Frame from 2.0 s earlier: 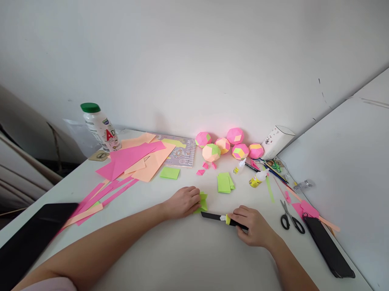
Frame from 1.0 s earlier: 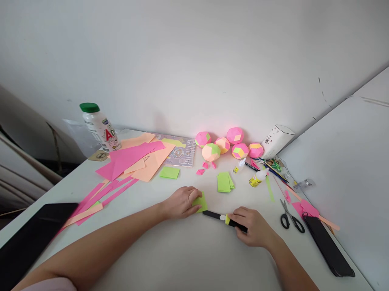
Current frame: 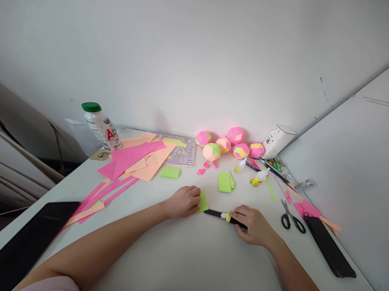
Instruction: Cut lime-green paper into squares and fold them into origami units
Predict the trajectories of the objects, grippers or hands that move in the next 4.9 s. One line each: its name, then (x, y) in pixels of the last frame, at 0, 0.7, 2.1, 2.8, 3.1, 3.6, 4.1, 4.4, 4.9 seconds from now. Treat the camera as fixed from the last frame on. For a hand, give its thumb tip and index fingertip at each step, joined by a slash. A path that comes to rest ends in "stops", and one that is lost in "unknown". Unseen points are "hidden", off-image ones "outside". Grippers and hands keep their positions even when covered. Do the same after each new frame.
black and yellow utility knife: (229, 217) (228, 215) (225, 205) (227, 209) (228, 206) stops
folded lime-green paper: (203, 202) (202, 202) (202, 202) (197, 205) (197, 203) (198, 204) (197, 200) (196, 192) (196, 192)
left hand: (197, 204)/(194, 207) (197, 204)/(193, 207) (198, 210)/(194, 208) (199, 216)/(199, 204) (198, 212)/(199, 201) (195, 200)/(197, 200) (196, 190)/(198, 195) (194, 181)/(191, 190) (194, 180)/(191, 188)
right hand: (240, 224)/(227, 216) (237, 221)/(225, 212) (231, 213)/(224, 202) (236, 214)/(225, 207) (237, 213)/(226, 206) (240, 216)/(228, 210) (238, 216)/(226, 210) (238, 213)/(228, 207) (238, 213)/(228, 206)

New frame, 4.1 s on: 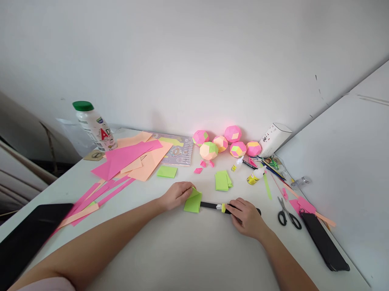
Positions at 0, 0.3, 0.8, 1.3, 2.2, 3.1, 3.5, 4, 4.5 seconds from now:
black and yellow utility knife: (226, 209) (227, 206) (227, 206) (229, 202) (224, 207) (231, 202) (229, 216) (235, 214) (240, 211)
folded lime-green paper: (194, 199) (193, 190) (193, 191) (193, 191) (192, 191) (197, 194) (208, 212) (218, 211) (224, 209)
lime-green paper square: hidden hidden hidden hidden hidden hidden hidden (208, 194) (214, 175)
left hand: (192, 189)/(195, 194) (191, 180)/(187, 189) (191, 179)/(188, 187) (193, 182)/(188, 185) (193, 179)/(189, 186) (195, 186)/(190, 189) (207, 207)/(195, 208) (208, 190)/(198, 195) (206, 193)/(202, 188)
right hand: (235, 213)/(223, 208) (235, 211)/(225, 206) (235, 211)/(225, 204) (237, 209)/(228, 200) (233, 211)/(223, 206) (237, 209)/(230, 196) (221, 214)/(220, 202) (228, 213)/(227, 200) (233, 212)/(232, 198)

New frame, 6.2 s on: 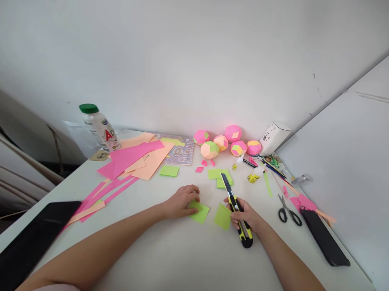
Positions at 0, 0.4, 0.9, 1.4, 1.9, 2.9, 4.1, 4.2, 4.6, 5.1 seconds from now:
black and yellow utility knife: (237, 212) (237, 211) (240, 207) (261, 210) (248, 204) (245, 207) (231, 212) (229, 216) stops
folded lime-green paper: (222, 217) (221, 213) (226, 214) (259, 234) (238, 212) (230, 213) (200, 204) (200, 204) stops
lime-green paper square: (199, 212) (198, 193) (197, 187) hidden hidden (252, 202) stops
lime-green paper square: hidden (195, 208) (195, 208) (195, 208) (199, 212) (221, 179) (219, 175) stops
left hand: (195, 210)/(198, 204) (194, 187)/(189, 190) (194, 184)/(191, 187) (250, 195)/(248, 190) (187, 219)/(195, 214) (210, 181)/(217, 182) (195, 205)/(199, 210) (196, 205)/(202, 204) stops
right hand: (230, 215)/(226, 202) (229, 211)/(227, 200) (235, 214)/(232, 199) (260, 223)/(250, 204) (244, 212)/(240, 196) (239, 213)/(236, 198) (230, 219)/(224, 209) stops

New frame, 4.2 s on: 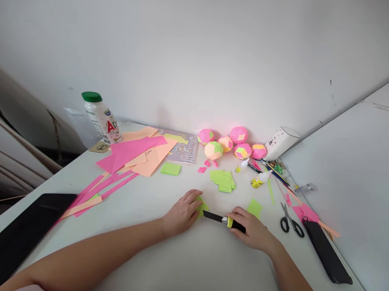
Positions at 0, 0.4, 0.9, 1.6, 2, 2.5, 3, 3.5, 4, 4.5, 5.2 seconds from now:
folded lime-green paper: (202, 208) (202, 210) (201, 211) (201, 211) (201, 212) (200, 212) (200, 212) (200, 213) (200, 213) (202, 218) (203, 216)
left hand: (197, 208)/(203, 208) (197, 209)/(205, 207) (197, 211)/(206, 209) (196, 211)/(206, 209) (197, 210)/(206, 208) (198, 207)/(205, 207) (198, 206)/(199, 213) (197, 207)/(198, 213) (196, 207)/(198, 213) (197, 214)/(197, 220) (196, 214)/(193, 223)
right hand: (232, 228)/(224, 217) (232, 227)/(225, 215) (233, 228)/(225, 217) (233, 228)/(225, 218) (232, 226)/(224, 217) (231, 227)/(224, 217) (230, 225)/(223, 215) (229, 224)/(223, 214) (227, 222)/(222, 211) (230, 231)/(223, 218) (226, 228)/(220, 215)

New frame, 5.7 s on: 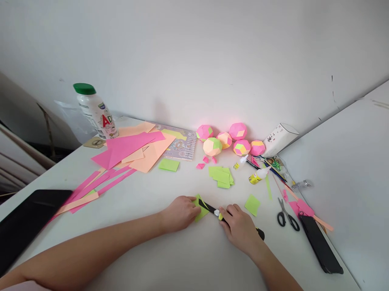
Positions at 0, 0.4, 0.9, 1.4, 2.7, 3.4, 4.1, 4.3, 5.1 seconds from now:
black and yellow utility knife: (224, 217) (222, 216) (222, 216) (219, 213) (230, 207) (231, 211) (227, 231) stops
folded lime-green paper: (202, 210) (201, 210) (202, 210) (201, 210) (201, 205) (200, 207) (198, 200) (197, 201) (197, 204)
left hand: (194, 211)/(189, 220) (193, 211)/(189, 220) (194, 211)/(189, 220) (194, 211)/(188, 221) (198, 210)/(193, 217) (197, 209)/(197, 199) (194, 200)/(199, 194) (195, 200)/(199, 195) (195, 201)/(199, 197)
right hand: (224, 220)/(218, 209) (222, 219)/(217, 207) (221, 216)/(216, 205) (219, 215)/(214, 203) (231, 210)/(225, 200) (231, 214)/(225, 204) (227, 239)/(219, 226) (213, 239)/(210, 214) (232, 214)/(237, 217)

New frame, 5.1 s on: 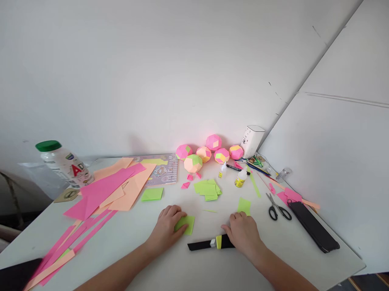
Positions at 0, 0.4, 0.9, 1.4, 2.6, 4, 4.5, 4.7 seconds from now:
folded lime-green paper: (186, 225) (185, 224) (185, 227) (186, 225) (206, 186) (194, 183) stops
lime-green paper square: (208, 188) (208, 188) (208, 188) (208, 188) (208, 188) (209, 220) (200, 212) (197, 210)
left hand: (184, 222)/(187, 217) (184, 223)/(187, 216) (183, 222)/(181, 224) (183, 220)/(186, 223) (209, 189)/(206, 187) (208, 223)/(210, 222) (201, 210)/(202, 209) (200, 208)/(202, 206)
right hand: (224, 223)/(231, 224) (212, 238)/(211, 220) (221, 223)/(226, 213) (217, 234)/(216, 220) (219, 231)/(217, 222) (218, 220)/(222, 229) (217, 230)/(215, 233) (216, 259)/(211, 239)

